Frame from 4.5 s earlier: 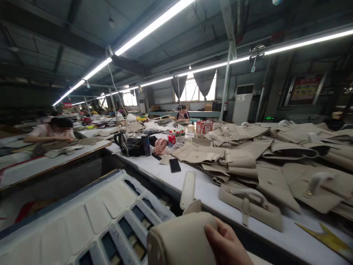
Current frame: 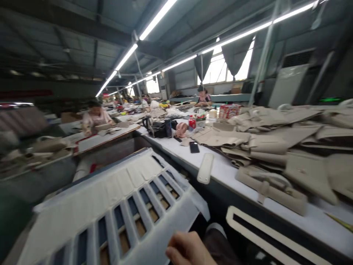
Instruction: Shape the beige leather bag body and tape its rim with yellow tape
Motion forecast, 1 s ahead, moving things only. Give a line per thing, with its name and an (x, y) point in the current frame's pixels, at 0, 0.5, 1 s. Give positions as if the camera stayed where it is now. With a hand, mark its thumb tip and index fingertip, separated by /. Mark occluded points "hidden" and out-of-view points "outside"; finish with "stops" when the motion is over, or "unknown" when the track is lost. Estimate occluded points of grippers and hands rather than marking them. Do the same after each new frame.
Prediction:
right hand: (170, 254)/(174, 262) (308, 236)/(304, 237) (286, 179)/(283, 180)

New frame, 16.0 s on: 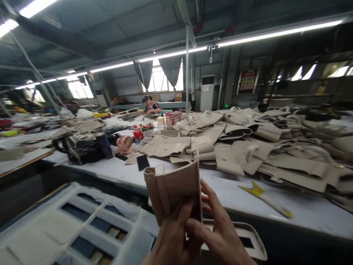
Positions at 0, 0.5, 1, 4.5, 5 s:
beige leather bag body with handle: (176, 195) (211, 199) (208, 203) (216, 223) (213, 221)
left hand: (200, 227)/(198, 197) (189, 203)/(185, 178) (185, 206)/(184, 195) (178, 226)/(192, 224) (184, 223)/(191, 220)
right hand: (192, 215)/(199, 181) (233, 222)/(231, 184) (223, 219)/(224, 186) (192, 244)/(188, 238) (194, 246)/(187, 233)

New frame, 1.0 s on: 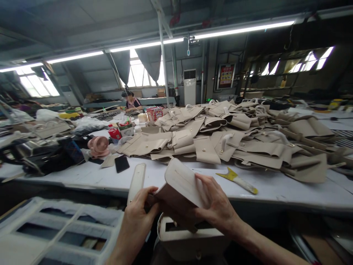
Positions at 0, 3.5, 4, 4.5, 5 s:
beige leather bag body with handle: (181, 195) (193, 212) (190, 211) (193, 210) (194, 206)
cream rounded base panel: hidden (198, 221) (197, 218) (196, 215) (197, 212)
left hand: (158, 202)/(157, 191) (156, 223)/(172, 218) (162, 219)/(171, 215) (161, 223)/(169, 217) (165, 219)/(170, 222)
right hand: (196, 208)/(196, 176) (169, 238)/(166, 233) (172, 239)/(165, 228) (167, 236)/(166, 218) (167, 230)/(166, 213)

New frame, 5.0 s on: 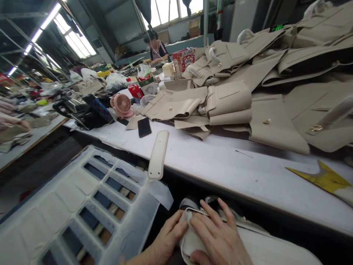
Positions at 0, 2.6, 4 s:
beige leather bag body with handle: (240, 223) (249, 230) (231, 227)
cream rounded base panel: (248, 245) hidden (230, 238)
right hand: (190, 242)/(190, 221) (309, 251)/(275, 243) outside

